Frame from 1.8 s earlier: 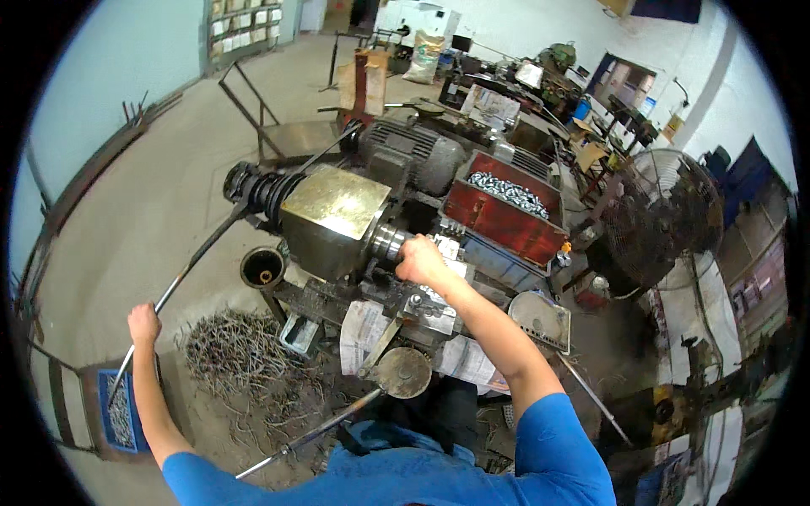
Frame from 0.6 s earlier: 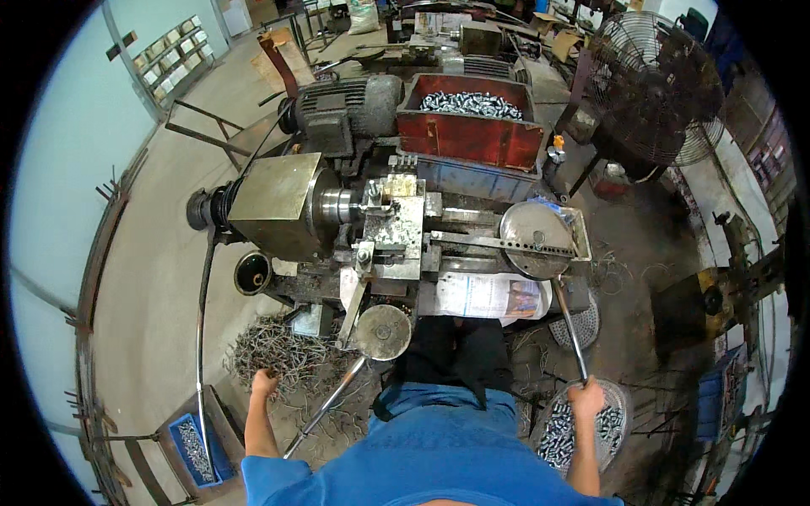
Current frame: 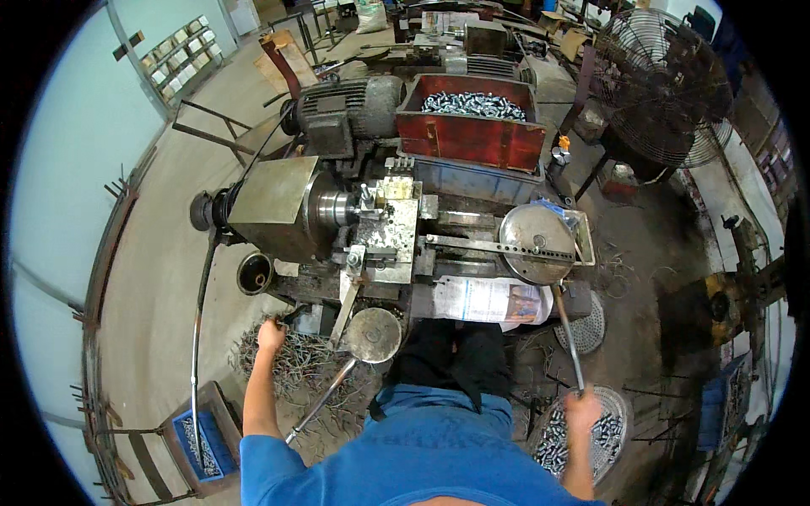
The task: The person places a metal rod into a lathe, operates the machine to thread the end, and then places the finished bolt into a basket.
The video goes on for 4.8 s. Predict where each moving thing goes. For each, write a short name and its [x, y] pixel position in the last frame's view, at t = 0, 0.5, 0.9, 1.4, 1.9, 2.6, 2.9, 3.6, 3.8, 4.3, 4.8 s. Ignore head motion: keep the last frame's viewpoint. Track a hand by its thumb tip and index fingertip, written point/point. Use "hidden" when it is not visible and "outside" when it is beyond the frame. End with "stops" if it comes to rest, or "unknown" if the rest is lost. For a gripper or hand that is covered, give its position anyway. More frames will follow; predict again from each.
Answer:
long bent steel clamping lever: [196, 326] [196, 326] [196, 326] [218, 318] [223, 306] [208, 296] [208, 294] [213, 350] [213, 350] [213, 350] [219, 349]
steel carriage feed lever: [571, 344] [626, 312] [634, 317] stops
short black switch handle: [283, 316] [301, 313] [277, 309] hidden hidden hidden hidden hidden hidden hidden hidden
short metal rod: [354, 209] [354, 209] [354, 209] [355, 204] [427, 105] hidden hidden hidden hidden hidden hidden
short metal rod: hidden hidden hidden hidden hidden [573, 422] [564, 414] [405, 307] [396, 304] [375, 257] [371, 201]
left hand: [283, 328]/[279, 320] [314, 317]/[303, 323] [286, 313]/[277, 309] [240, 343]/[222, 345] [240, 334]/[234, 336] [219, 327]/[220, 327] [220, 326]/[221, 326] [397, 311]/[396, 309] [380, 300]/[381, 313] [313, 271]/[324, 282] [231, 374]/[226, 379]
right hand: [571, 395]/[584, 393] [611, 310]/[621, 287] [410, 234]/[403, 210] [361, 225]/[360, 218] [422, 147]/[414, 116] [567, 432]/[573, 423] [560, 424]/[566, 417] [414, 356]/[394, 324] [405, 345]/[388, 322] [385, 289]/[364, 267] [375, 222]/[368, 212]

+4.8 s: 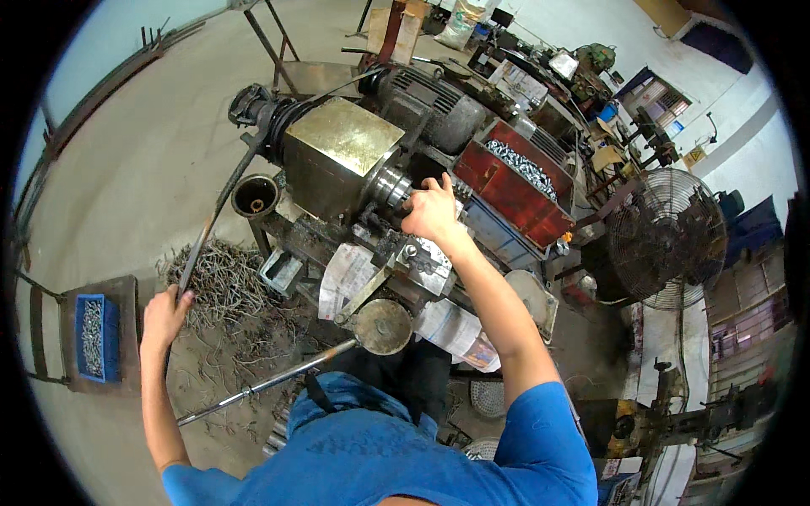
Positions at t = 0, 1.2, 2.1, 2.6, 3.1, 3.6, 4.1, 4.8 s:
long bent steel clamping lever: [191, 263] [171, 225] [171, 225] [171, 225] [171, 225] [171, 225] [199, 234] [226, 224]
steel carriage feed lever: [570, 397] [570, 397] [498, 399] [511, 401] [565, 396] stops
short metal rod: [409, 200] [397, 199] [397, 199] [397, 199] [397, 199] [397, 199] [402, 196] [407, 325]
left hand: [188, 295]/[177, 298] [268, 281]/[260, 273] [221, 304]/[222, 303] [230, 297]/[229, 294] [275, 267]/[261, 269] [262, 267]/[255, 258] [208, 272]/[184, 270] [415, 327]/[405, 326]
right hand: [414, 222]/[410, 210] [530, 336]/[533, 319] [476, 442]/[484, 444] [505, 439]/[514, 440] [527, 387]/[541, 372] [467, 257]/[470, 236] [404, 218]/[406, 211] [427, 366]/[420, 340]

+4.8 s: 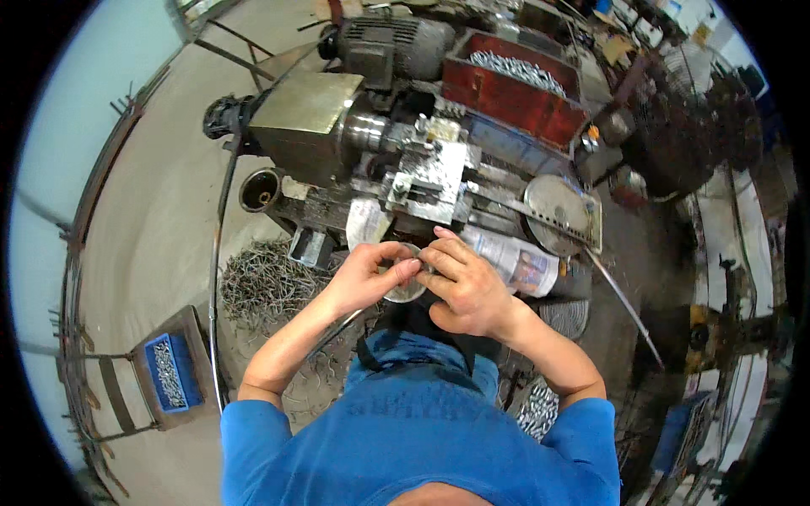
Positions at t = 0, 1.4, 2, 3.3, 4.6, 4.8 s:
short metal rod: hidden hidden [562, 406] [494, 261] [406, 139] [401, 136]
left hand: [418, 263]/[414, 265] [353, 253]/[361, 246] [312, 222]/[315, 215] [410, 225]/[414, 215] [263, 203]/[259, 192] [211, 266]/[200, 259]
right hand: [442, 304]/[425, 276] [518, 125]/[519, 91] [553, 414]/[561, 407] [500, 306]/[509, 293] [415, 174]/[408, 160] [407, 156]/[407, 147]

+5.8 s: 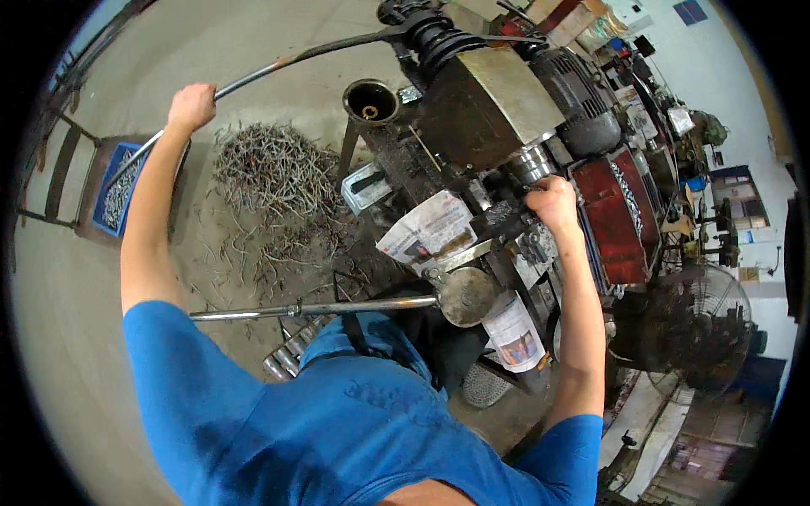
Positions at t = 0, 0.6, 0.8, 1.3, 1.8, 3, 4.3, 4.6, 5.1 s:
long bent steel clamping lever: [247, 78] [266, 96] [266, 96] [266, 96] [266, 96] [266, 96] [334, 94] [340, 96] [326, 146]
steel carriage feed lever: hidden [568, 433] [554, 422] [514, 402] [512, 398] [577, 434] stops
left hand: [206, 103]/[207, 94] [336, 172]/[341, 165] [331, 171]/[334, 166] [259, 196]/[265, 192] [297, 198]/[307, 197] [353, 160]/[348, 148] [294, 136]/[283, 139] [317, 108]/[316, 84] [447, 214]/[471, 225]
right hand: [535, 197]/[536, 188] [571, 370]/[578, 357] [554, 412]/[565, 407] [487, 432]/[496, 434] [475, 425]/[484, 426] [559, 266]/[569, 250] [602, 296]/[622, 275] [484, 459]/[490, 456] [459, 453]/[461, 452]

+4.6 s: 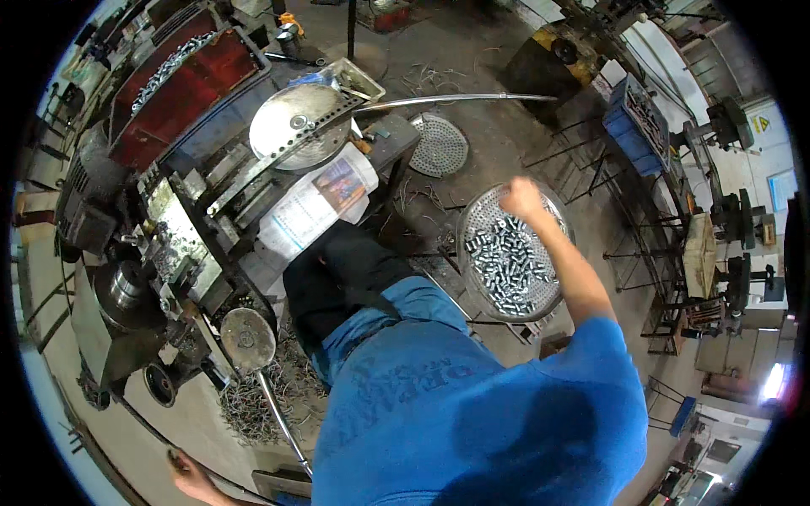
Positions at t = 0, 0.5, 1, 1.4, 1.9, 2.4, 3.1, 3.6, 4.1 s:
long bent steel clamping lever: [165, 440] [191, 472] [191, 472] [191, 472] [191, 472] [205, 466] [176, 465] [183, 466] [183, 466]
steel carriage feed lever: [463, 96] [463, 96] [463, 96] [463, 96] [463, 96] [463, 96] [463, 96] [439, 106] [459, 136]
short metal rod: hidden [494, 218] [260, 279] [226, 301] [170, 295] [150, 246] [145, 254] [144, 264] [144, 264]
left hand: [178, 450]/[166, 451] [184, 392]/[183, 367] [257, 293]/[232, 268] [205, 326]/[201, 290] [161, 363]/[155, 335] [230, 467]/[215, 470] [205, 488]/[194, 486] [222, 384]/[216, 384] [259, 430]/[255, 430]
right hand: [505, 201]/[504, 190] [498, 224]/[498, 219] [302, 310]/[264, 301] [261, 329]/[220, 331] [196, 314]/[169, 318] [160, 260]/[153, 259] [156, 269]/[143, 268] [372, 128]/[356, 114] [472, 149]/[473, 138]

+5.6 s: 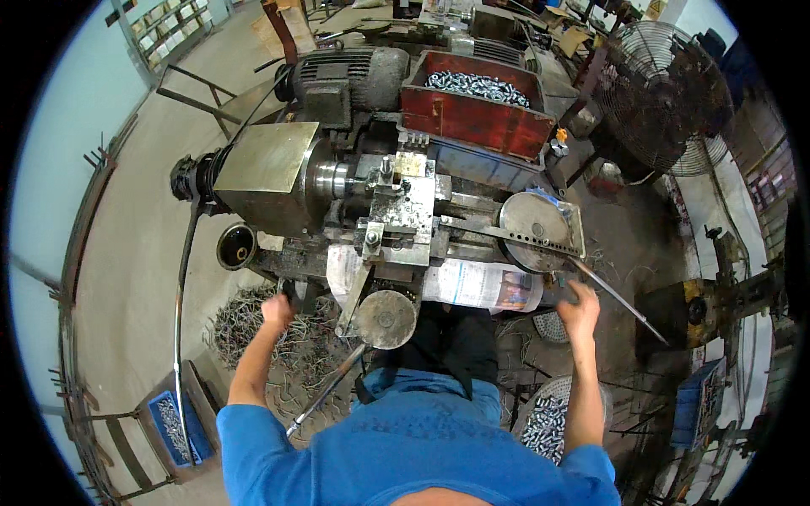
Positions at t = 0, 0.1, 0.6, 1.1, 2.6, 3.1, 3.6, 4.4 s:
long bent steel clamping lever: [178, 301] [178, 301] [175, 310] [205, 303] [200, 316] [200, 316] [200, 316] [166, 295]
short metal rod: hidden hidden hidden hidden [550, 339] [428, 299] [366, 179] [357, 179]
left hand: [292, 305]/[283, 300] [286, 305]/[279, 300] [176, 316]/[169, 321] [220, 323]/[213, 329] [365, 288]/[366, 280] [426, 299]/[424, 311] [232, 280]/[231, 276] [156, 336]/[155, 333]
right hand: [565, 303]/[571, 284] [546, 271]/[549, 247] [354, 202]/[354, 194] [375, 198]/[378, 186] [552, 359]/[548, 341] [444, 333]/[428, 311] [382, 207]/[374, 193] [364, 201]/[363, 193]

